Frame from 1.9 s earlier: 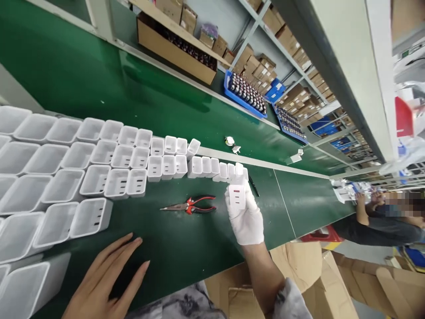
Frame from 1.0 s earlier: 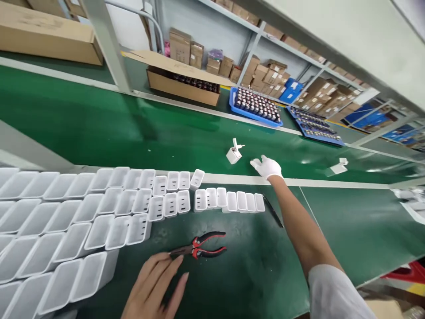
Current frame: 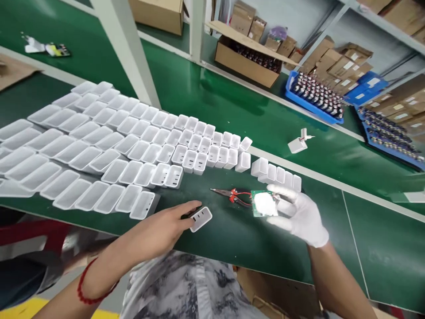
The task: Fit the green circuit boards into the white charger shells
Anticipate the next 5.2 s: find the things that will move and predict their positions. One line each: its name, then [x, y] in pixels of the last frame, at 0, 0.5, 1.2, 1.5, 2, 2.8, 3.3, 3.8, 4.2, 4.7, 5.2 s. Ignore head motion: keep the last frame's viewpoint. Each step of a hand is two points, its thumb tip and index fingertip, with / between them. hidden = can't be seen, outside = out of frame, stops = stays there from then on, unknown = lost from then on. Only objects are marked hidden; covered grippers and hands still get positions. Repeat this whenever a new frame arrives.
green circuit board with plug cap: [264, 204] [229, 212] [202, 215] [195, 215] [194, 216] [199, 217] [202, 217] [207, 214] [205, 212] [201, 215] [202, 212]
white charger shell: [201, 218] [201, 206] [191, 214] [189, 216] [190, 217] [193, 216] [196, 218] [201, 217] [201, 217] [198, 217] [200, 219]
left hand: [177, 222]/[193, 229] [181, 214]/[207, 198] [193, 224]/[192, 200] [192, 223]/[194, 200] [191, 223]/[194, 200] [195, 224]/[194, 200] [192, 223]/[201, 203] [195, 213]/[206, 201] stops
right hand: [266, 217]/[269, 188] [231, 230]/[231, 197] [204, 227]/[195, 199] [196, 222]/[193, 209] [195, 221]/[198, 216] [212, 216]/[209, 194] [199, 218]/[196, 202] [199, 213]/[200, 199] [202, 208]/[201, 201] [197, 211]/[196, 204] [199, 228]/[201, 207]

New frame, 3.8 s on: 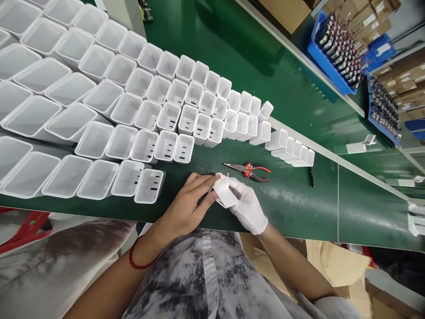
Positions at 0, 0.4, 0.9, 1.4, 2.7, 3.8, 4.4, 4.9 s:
white charger shell: [222, 196] [222, 196] [219, 196] [222, 199] hidden [341, 124] stops
green circuit board with plug cap: hidden [158, 30] [158, 30] [158, 30] [158, 30] [366, 36] [338, 209] [237, 198]
white charger shell: [242, 124] [242, 124] [242, 124] [242, 124] [242, 124] [243, 123] [220, 197] [222, 192]
left hand: [215, 192]/[225, 179] [214, 190]/[225, 180] [211, 190]/[223, 179] [212, 191]/[224, 178] [243, 164]/[248, 148] [241, 136]/[246, 138] [225, 215]/[220, 193] [219, 198]/[224, 175]
right hand: [221, 192]/[215, 176] [225, 187]/[216, 177] [222, 192]/[212, 181] [218, 207]/[222, 186] unknown

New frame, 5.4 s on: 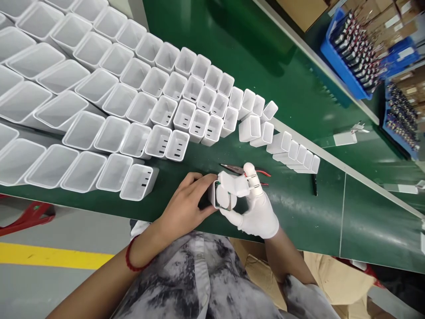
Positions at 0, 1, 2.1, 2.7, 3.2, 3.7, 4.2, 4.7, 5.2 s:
green circuit board with plug cap: [224, 197] [215, 193] [213, 194] [217, 194] hidden hidden hidden hidden hidden
white charger shell: [216, 195] [212, 195] [209, 197] [207, 195] [319, 133] [320, 96] [374, 105] stops
green circuit board with plug cap: [168, 19] [168, 19] [168, 19] [168, 19] [168, 19] [168, 19] [168, 19] [168, 19] [222, 58]
white charger shell: [280, 143] [280, 143] [280, 143] [280, 143] [280, 143] [280, 143] [287, 143] [205, 195] [211, 194]
left hand: [213, 200]/[220, 179] [216, 199]/[220, 184] [208, 200]/[217, 182] [195, 209]/[193, 182] [194, 205]/[199, 187] [212, 195]/[221, 180] [288, 151]/[288, 149] [200, 206]/[210, 209] [204, 209]/[207, 177]
right hand: [221, 210]/[249, 163] [221, 194]/[222, 176] [213, 200]/[220, 182] [217, 204]/[216, 191] [301, 150]/[306, 132] [304, 99]/[308, 98] [337, 130]/[327, 130] [272, 66]/[273, 37] [219, 53]/[222, 46]

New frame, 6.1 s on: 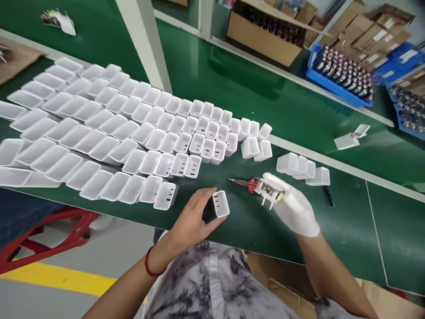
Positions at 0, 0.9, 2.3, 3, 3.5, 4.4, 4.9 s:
green circuit board with plug cap: [267, 190] [222, 201] stops
right hand: [283, 192]/[267, 176] [229, 207]/[229, 201] [227, 207]/[230, 206] [229, 207]/[230, 203] [227, 206]/[228, 205] [227, 205]/[230, 205] [228, 206]/[227, 202]

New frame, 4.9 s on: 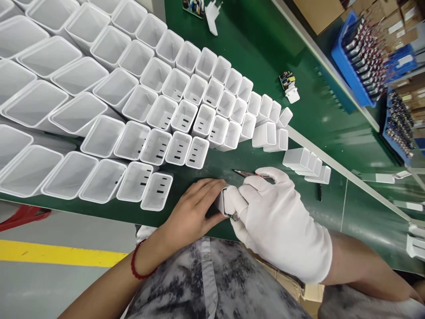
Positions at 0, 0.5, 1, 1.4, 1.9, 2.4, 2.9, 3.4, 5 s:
green circuit board with plug cap: [228, 202] [230, 202] [227, 196] [227, 205] [239, 206] [238, 207] [238, 210] hidden hidden
white charger shell: [222, 202] [227, 203] [219, 200] [222, 207] [237, 211] [235, 212] [236, 213] [355, 126] [382, 165]
green circuit board with plug cap: [288, 82] [288, 82] [288, 82] [288, 82] [288, 82] [288, 82] [288, 82] [288, 82] [326, 194]
left hand: [226, 212]/[230, 184] [225, 211]/[230, 184] [224, 208]/[231, 185] [223, 212]/[229, 194] [231, 206]/[237, 197] [230, 204]/[236, 194] [230, 207]/[235, 196] [318, 165]/[317, 147] [340, 205]/[346, 185]
right hand: [238, 207]/[237, 202] [266, 223]/[267, 212] [229, 223]/[223, 210] [229, 221]/[231, 206] [234, 213]/[241, 197] [241, 211]/[240, 189] [224, 224]/[229, 193] [347, 123]/[345, 122] unknown

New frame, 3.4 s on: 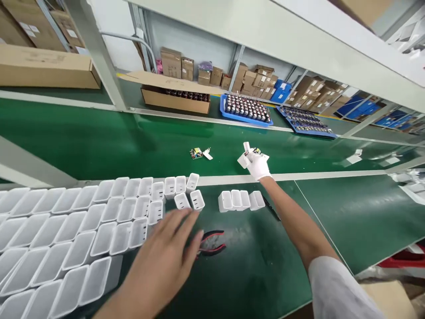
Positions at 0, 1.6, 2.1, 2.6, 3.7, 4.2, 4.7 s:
white charger shell: [244, 159] [277, 175] stops
green circuit board with plug cap: [256, 152] [262, 222] [249, 229] stops
green circuit board with plug cap: [196, 153] hidden [216, 245] [206, 295] [194, 296] [187, 298] [183, 306]
white charger shell: [96, 282] [96, 282] [96, 282] [96, 282] outside outside outside
left hand: [194, 229]/[197, 210] [265, 234]/[262, 210] [192, 316]/[198, 267] outside outside/[141, 304] outside/[144, 294] outside/[146, 291]

